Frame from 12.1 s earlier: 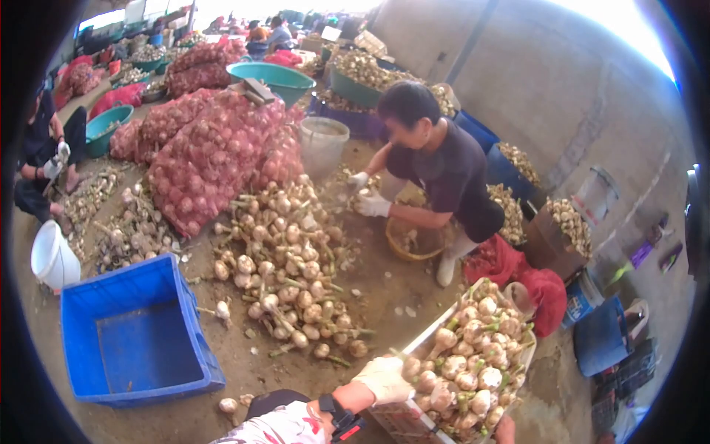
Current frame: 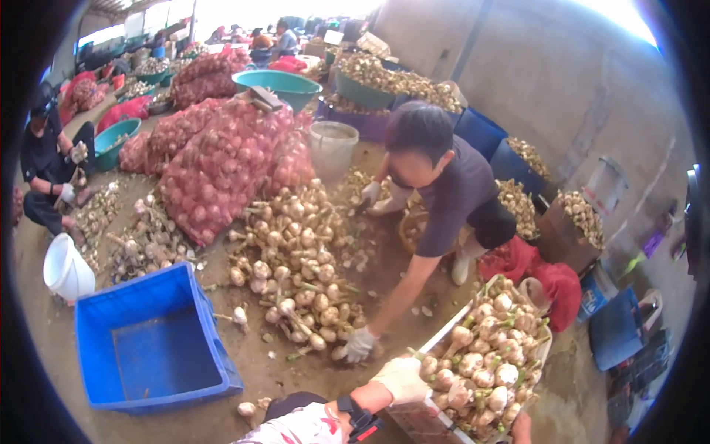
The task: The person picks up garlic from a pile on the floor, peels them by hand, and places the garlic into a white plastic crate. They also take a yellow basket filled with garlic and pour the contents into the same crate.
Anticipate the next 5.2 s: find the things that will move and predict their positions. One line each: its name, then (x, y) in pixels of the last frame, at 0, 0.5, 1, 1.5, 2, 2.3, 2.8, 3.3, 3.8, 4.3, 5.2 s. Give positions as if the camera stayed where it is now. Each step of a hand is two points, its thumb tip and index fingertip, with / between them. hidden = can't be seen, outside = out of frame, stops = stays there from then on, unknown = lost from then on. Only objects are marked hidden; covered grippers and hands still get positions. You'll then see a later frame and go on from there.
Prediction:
white plastic crate of garlic: (478, 361) (477, 362) (480, 362) (496, 366) (500, 365) (500, 365) (498, 366) (491, 365) (482, 364) stops
left hand: (428, 391)/(413, 376) (426, 391)/(413, 378) (405, 346)/(383, 329) (466, 381)/(453, 349) (456, 439)/(466, 410) (458, 439)/(469, 410) (454, 437)/(464, 410) (451, 436)/(462, 409) (450, 433)/(452, 420) (447, 429)/(453, 419) (444, 406)/(448, 388)

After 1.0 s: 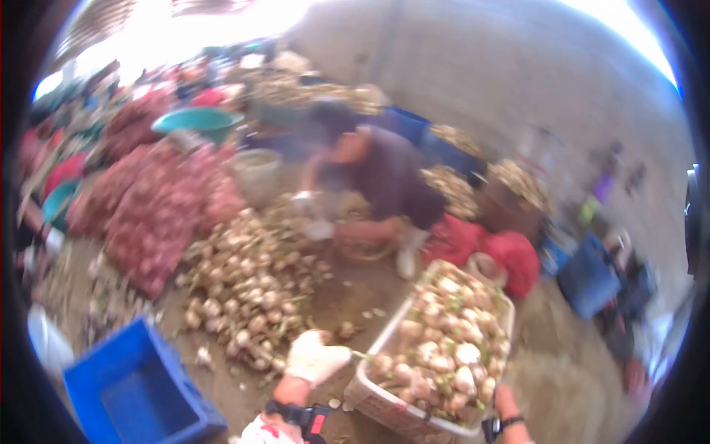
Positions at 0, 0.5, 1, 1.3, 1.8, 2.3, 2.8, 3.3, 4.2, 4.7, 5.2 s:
white plastic crate of garlic: (439, 349) (451, 349) (455, 347) (454, 347) (452, 348) (443, 350) (436, 350) (435, 354) (435, 351) (440, 347) (427, 350)
left hand: (347, 352)/(326, 339) (416, 373)/(395, 345) (430, 428)/(431, 399) (432, 428)/(433, 398) (427, 427)/(429, 399) (424, 427)/(427, 398) (422, 424)/(421, 412) (418, 421)/(422, 410) (405, 400)/(406, 382) (369, 359)/(351, 333) (363, 350)/(347, 332)
right hand: (490, 392)/(488, 393) (485, 388)/(482, 390) (488, 388)/(485, 389) (485, 389)/(483, 389) (487, 389)/(484, 390) (491, 389)/(488, 389) (489, 388)/(489, 387) (496, 382)/(491, 385) (487, 378)/(483, 380) (490, 381)/(489, 381) (533, 365)/(533, 372)

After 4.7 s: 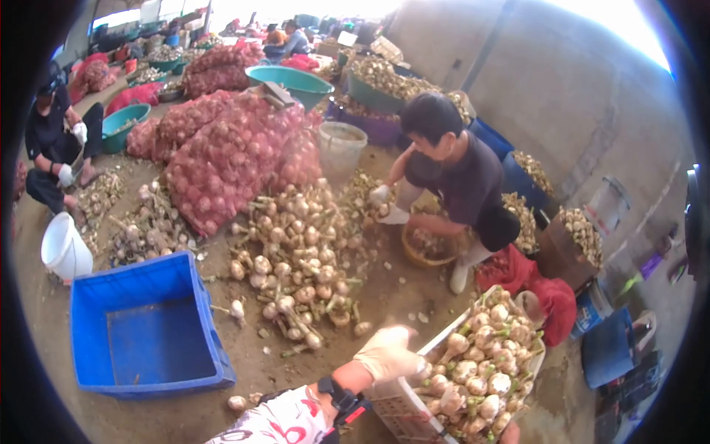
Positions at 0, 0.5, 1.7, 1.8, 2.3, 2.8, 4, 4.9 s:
left hand: (423, 362)/(410, 331) (418, 352)/(404, 330) (394, 321)/(412, 325) (392, 321)/(411, 324) (385, 317)/(404, 323) (411, 362)/(416, 353) (424, 374)/(416, 367) (446, 390)/(438, 367)
right hand: (498, 416)/(496, 416) (546, 412)/(543, 419) (404, 377)/(405, 370) (404, 375)/(405, 369) (466, 388)/(477, 393) (422, 371)/(422, 343) (417, 376)/(420, 369) (476, 384)/(480, 388)

